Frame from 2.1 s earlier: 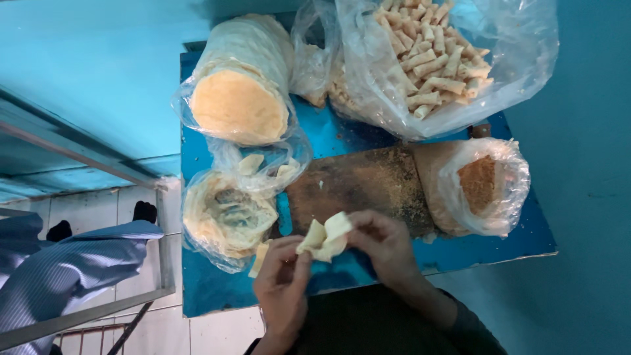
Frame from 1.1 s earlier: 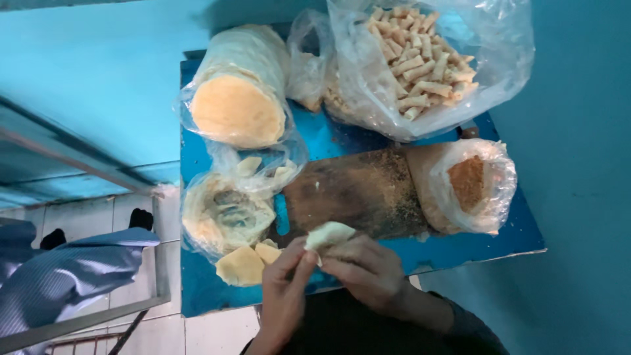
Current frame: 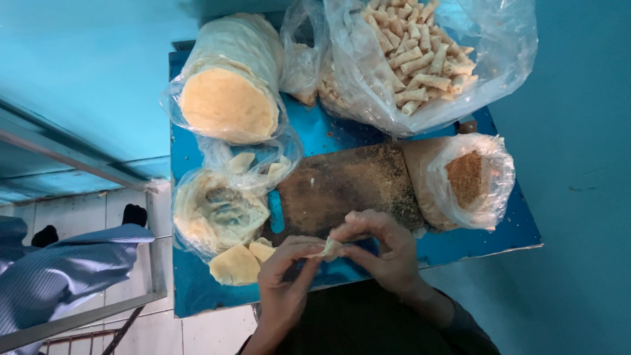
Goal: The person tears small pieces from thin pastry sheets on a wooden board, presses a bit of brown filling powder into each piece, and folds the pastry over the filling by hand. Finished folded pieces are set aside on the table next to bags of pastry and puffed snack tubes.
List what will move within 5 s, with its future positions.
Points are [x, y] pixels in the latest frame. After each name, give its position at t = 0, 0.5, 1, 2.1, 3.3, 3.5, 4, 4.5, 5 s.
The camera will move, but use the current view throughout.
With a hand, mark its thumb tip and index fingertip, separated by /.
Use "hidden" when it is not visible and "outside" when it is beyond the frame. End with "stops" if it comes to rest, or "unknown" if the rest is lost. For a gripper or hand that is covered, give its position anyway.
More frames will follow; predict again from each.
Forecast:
thin pastry piece: [329, 248] [331, 248] [327, 252] [310, 236] [288, 219] [292, 215] [304, 218] [331, 224] [338, 221]
thin pastry piece: hidden hidden [333, 266] [307, 249] [342, 220] [335, 213] [329, 211] [325, 207] [325, 207]
left hand: [318, 260]/[320, 248] [324, 262]/[326, 249] [316, 242]/[319, 240] [300, 221]/[303, 209] [300, 227]/[286, 195] [297, 223]/[288, 190] [300, 229]/[300, 187] [325, 238]/[316, 192] [324, 235]/[323, 216]
right hand: [347, 251]/[353, 218] [335, 249]/[347, 236] [353, 278]/[365, 274] [330, 256]/[322, 251] [343, 203]/[332, 184] [342, 205]/[334, 182] [341, 197]/[331, 163] [346, 223]/[345, 185] [347, 223]/[351, 191]

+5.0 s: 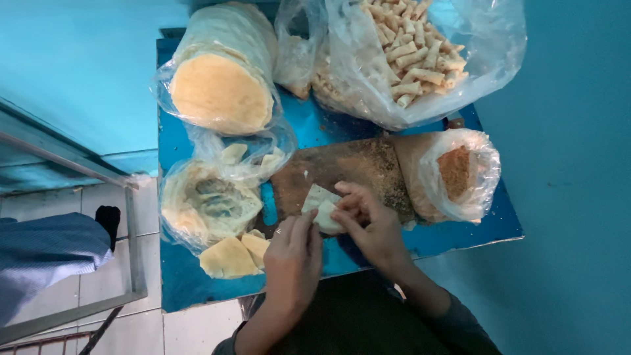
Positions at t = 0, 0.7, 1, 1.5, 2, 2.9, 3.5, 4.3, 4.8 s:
thin pastry piece: [328, 216] [336, 208] [339, 211] [344, 215] [328, 215] [300, 218] [310, 219] stops
left hand: [315, 229]/[314, 211] [328, 234]/[320, 211] [333, 230]/[326, 205] [330, 230]/[324, 205] [315, 239]/[314, 212] [283, 219]/[283, 213] [291, 228]/[283, 217] [297, 229]/[291, 221] [299, 240]/[304, 223]
right hand: [337, 218]/[341, 186] [337, 193]/[311, 167] [249, 199]/[226, 196] [273, 205]/[269, 207] [343, 217]/[319, 197] [418, 184]/[419, 162] [421, 186]/[440, 173] [336, 230]/[342, 209] [331, 231]/[339, 209]

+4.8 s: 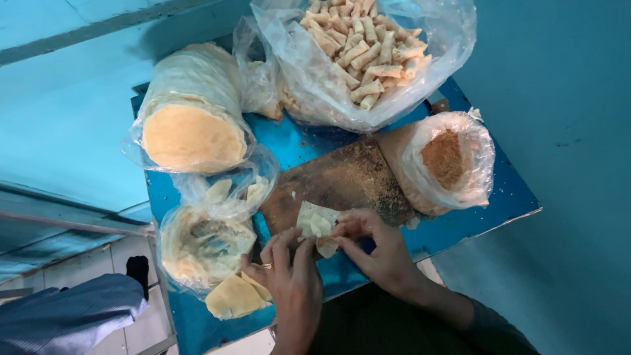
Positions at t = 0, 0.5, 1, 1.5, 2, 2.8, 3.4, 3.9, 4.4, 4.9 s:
thin pastry piece: [320, 230] [317, 229] [315, 225] [314, 220] [314, 211] [310, 208] [313, 198] [314, 207] [313, 217] [309, 213]
left hand: [311, 257]/[311, 240] [315, 254]/[313, 241] [317, 253]/[311, 239] [317, 241]/[309, 233] [311, 221]/[303, 213] [303, 223]/[296, 200] [312, 231]/[313, 223] [315, 231]/[309, 226] [307, 233]/[302, 225] [306, 233]/[311, 221]
right hand: [341, 242]/[344, 218] [332, 245]/[332, 230] [330, 236]/[327, 225] [330, 237]/[329, 226] [322, 228]/[321, 216] [322, 215]/[325, 206] [320, 201]/[320, 183] [325, 210]/[326, 204] [317, 229]/[322, 219] [313, 217]/[322, 210]

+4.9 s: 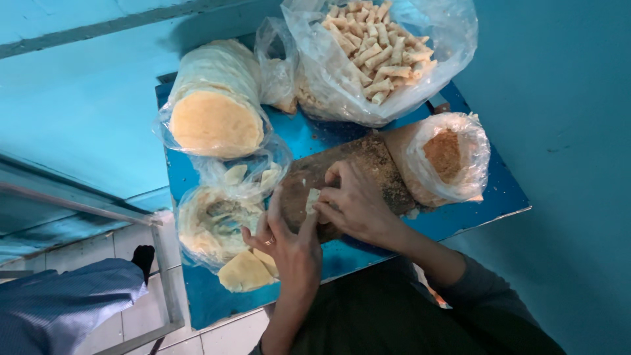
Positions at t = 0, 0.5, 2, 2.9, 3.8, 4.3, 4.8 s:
thin pastry piece: [314, 205] [318, 204] [312, 197] [433, 115] [404, 58] stops
left hand: [310, 224]/[315, 213] [315, 223]/[315, 214] [310, 220]/[301, 198] [308, 221]/[298, 205] [302, 232]/[285, 231] [301, 231]/[291, 223] [311, 226]/[304, 221]
right hand: [317, 209]/[327, 203] [326, 219]/[326, 208] [315, 195]/[322, 188] [431, 117]/[413, 130] [443, 85]/[444, 61] [423, 182]/[429, 170] [329, 216]/[333, 206]

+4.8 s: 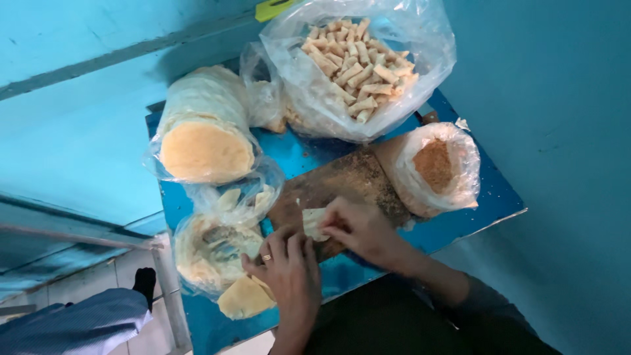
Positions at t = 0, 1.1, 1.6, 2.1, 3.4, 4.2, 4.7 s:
left hand: [310, 241]/[303, 237] [314, 239]/[310, 216] [315, 230]/[309, 213] [319, 247]/[316, 231] [316, 237]/[312, 225] [318, 235]/[317, 225] [307, 219]/[294, 199]
right hand: [327, 230]/[330, 220] [333, 223]/[331, 199] [332, 221]/[330, 197] [327, 224]/[324, 209] [332, 226]/[332, 217] [329, 225]/[330, 214] [321, 213]/[325, 204]

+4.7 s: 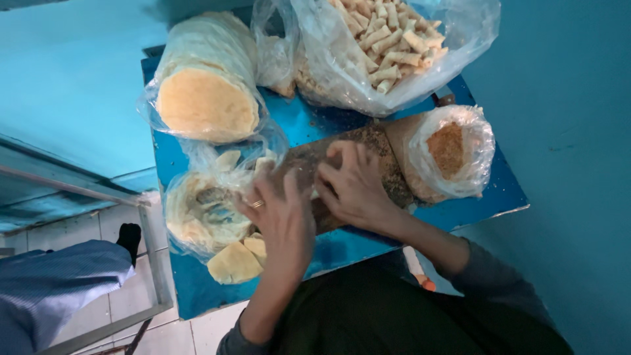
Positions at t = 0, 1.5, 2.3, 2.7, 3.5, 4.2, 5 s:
thin pastry piece: [314, 193] [375, 153] [398, 70] stops
small stack of pastry wedges: [256, 247] [256, 247] [262, 254] [318, 208] [290, 224] [295, 206] [301, 210]
wide stack of yellowish pastry wedges: [233, 263] [242, 259] [230, 267] [226, 263] [218, 267] stops
left hand: [305, 191]/[294, 169] [233, 259]/[221, 248] [225, 267]/[209, 266] [224, 259]/[212, 254] [268, 223]/[271, 212] [296, 226]/[293, 218] [298, 234]/[299, 225]
right hand: [319, 188]/[324, 179] [395, 155]/[390, 145] [278, 256]/[267, 237] [335, 214]/[330, 190] [311, 229]/[308, 211] [309, 223]/[303, 211] [313, 237]/[312, 220]

